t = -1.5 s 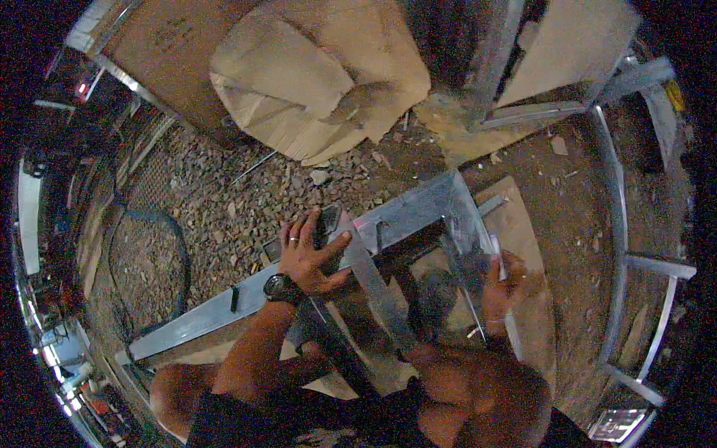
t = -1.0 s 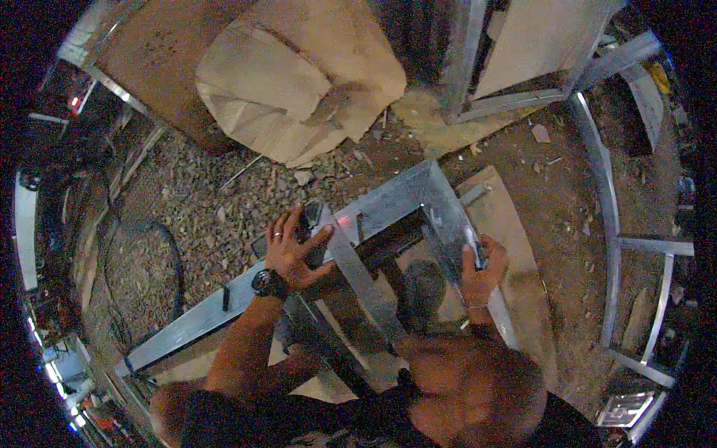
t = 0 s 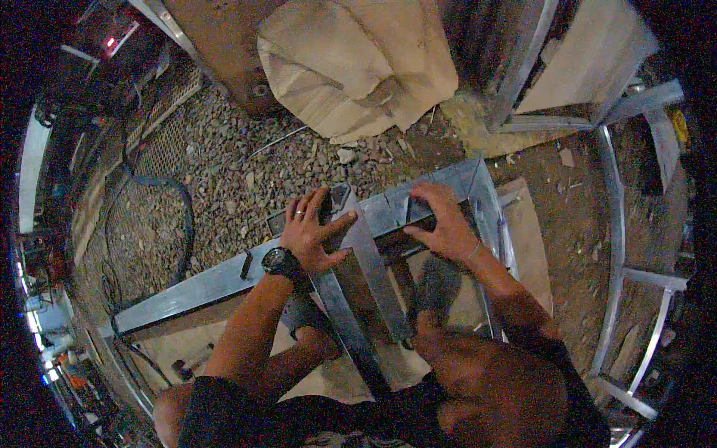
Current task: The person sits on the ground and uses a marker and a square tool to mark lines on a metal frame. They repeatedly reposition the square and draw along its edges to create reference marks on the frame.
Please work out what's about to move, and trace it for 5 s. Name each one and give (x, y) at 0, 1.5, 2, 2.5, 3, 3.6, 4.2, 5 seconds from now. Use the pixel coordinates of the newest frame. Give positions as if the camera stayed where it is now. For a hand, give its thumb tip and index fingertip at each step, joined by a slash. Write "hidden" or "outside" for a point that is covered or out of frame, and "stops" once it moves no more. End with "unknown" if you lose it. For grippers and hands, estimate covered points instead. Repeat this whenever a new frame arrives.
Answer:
small black bent metal piece: (408, 208) (384, 222) (383, 222) stops
right hand: (411, 231)/(414, 194) (390, 240)/(395, 208) (390, 240)/(395, 210) (378, 249)/(386, 203) (376, 248)/(387, 208) stops

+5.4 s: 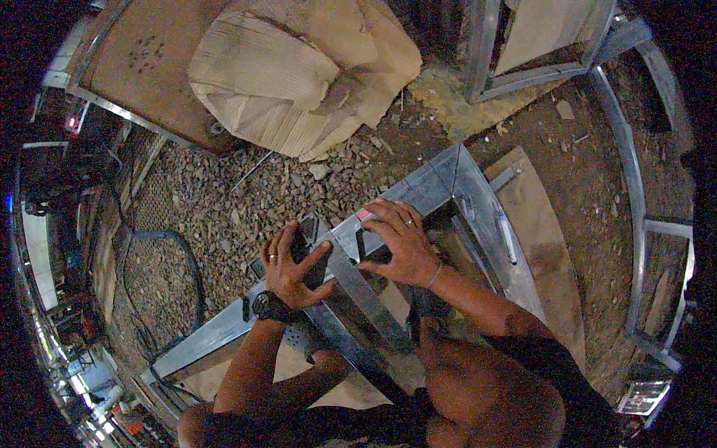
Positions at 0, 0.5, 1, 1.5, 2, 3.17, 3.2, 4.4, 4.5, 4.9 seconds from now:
white marker pen: (507, 239) (507, 239) (507, 239) (507, 239) (507, 239) (507, 239) (507, 239) (517, 237) (525, 238) (455, 241)
metal try square: (333, 252) (335, 252) (306, 270) (302, 273) (298, 276) (318, 263) (318, 262) (339, 254) stops
left hand: (330, 283)/(326, 245) (332, 285)/(329, 245) (327, 288)/(316, 247) (296, 283)/(280, 249) (310, 298)/(301, 256) (320, 293)/(316, 255) (320, 293)/(316, 254) (335, 286)/(331, 248) stops
right hand: (362, 267)/(366, 225) (363, 268)/(369, 224) (343, 276)/(344, 231) (316, 269)/(320, 234) (338, 275)/(337, 234) (357, 280)/(358, 232) (357, 279)/(358, 231) (517, 244)/(528, 233) (521, 242)/(531, 233) (457, 244)/(463, 228)

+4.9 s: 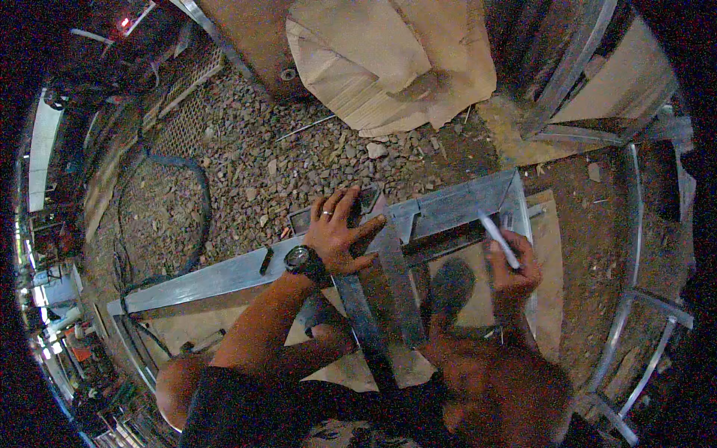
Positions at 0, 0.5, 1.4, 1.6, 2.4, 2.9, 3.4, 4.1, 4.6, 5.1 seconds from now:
white marker pen: (499, 241) (472, 231) (415, 233) (412, 232) (495, 207) (436, 199) (438, 197) (435, 198) (414, 212) (405, 209)
metal try square: (384, 226) (384, 226) (387, 225) (387, 226) (386, 223) (386, 223) (370, 227) (357, 232) stops
small black bent metal piece: (412, 225) (412, 225) (412, 225) (412, 225) (412, 225) (412, 225) (417, 224) (417, 225) (400, 235) (390, 238)
left hand: (372, 257)/(384, 218) (369, 259)/(381, 220) (371, 260)/(384, 220) (371, 261)/(383, 220) (371, 259)/(384, 220) (370, 258)/(382, 217) (357, 262)/(366, 223) (345, 263)/(352, 227) stops
right hand: (495, 246)/(503, 234) (462, 240)/(468, 225) (410, 246)/(409, 222) (408, 246)/(409, 226) (477, 229)/(484, 208) (427, 235)/(431, 201) (429, 234)/(433, 200) (425, 235)/(430, 202) (409, 234)/(409, 210) (399, 231)/(397, 209)

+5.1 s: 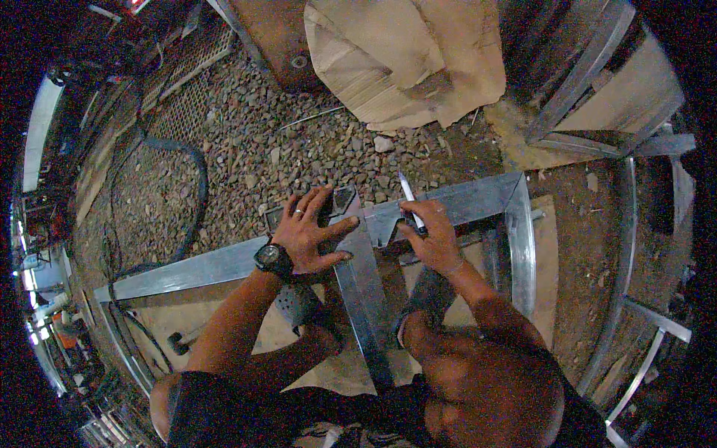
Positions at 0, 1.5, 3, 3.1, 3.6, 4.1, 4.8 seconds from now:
white marker pen: (411, 204) (438, 220) (411, 210) (412, 210) (414, 210) (417, 212) (408, 211)
right hand: (401, 227)/(402, 204) (420, 249)/(428, 221) (404, 229)/(406, 212) (404, 229)/(406, 211) (404, 227)/(408, 209) (391, 254)/(401, 216) (384, 252)/(399, 211)

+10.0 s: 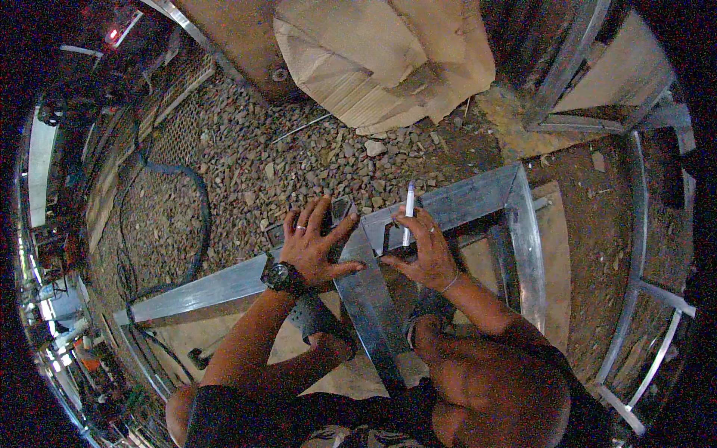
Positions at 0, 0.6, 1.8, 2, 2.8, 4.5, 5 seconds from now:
white marker pen: (408, 214) (429, 213) (417, 240) (400, 235) (387, 240) (402, 205) (405, 207)
metal try square: (357, 235) (356, 237) (357, 235) (360, 233) (360, 233) (336, 244) (340, 240)
left hand: (359, 270)/(353, 217) (354, 272)/(350, 219) (360, 269)/(355, 216) (362, 269)/(357, 215) (362, 269)/(358, 215) (336, 278)/(331, 228) (341, 274)/(337, 223)
right hand: (386, 260)/(397, 217) (397, 255)/(414, 215) (413, 248)/(413, 228) (396, 244)/(394, 226) (385, 250)/(382, 233) (402, 243)/(399, 209) (403, 237)/(400, 210)

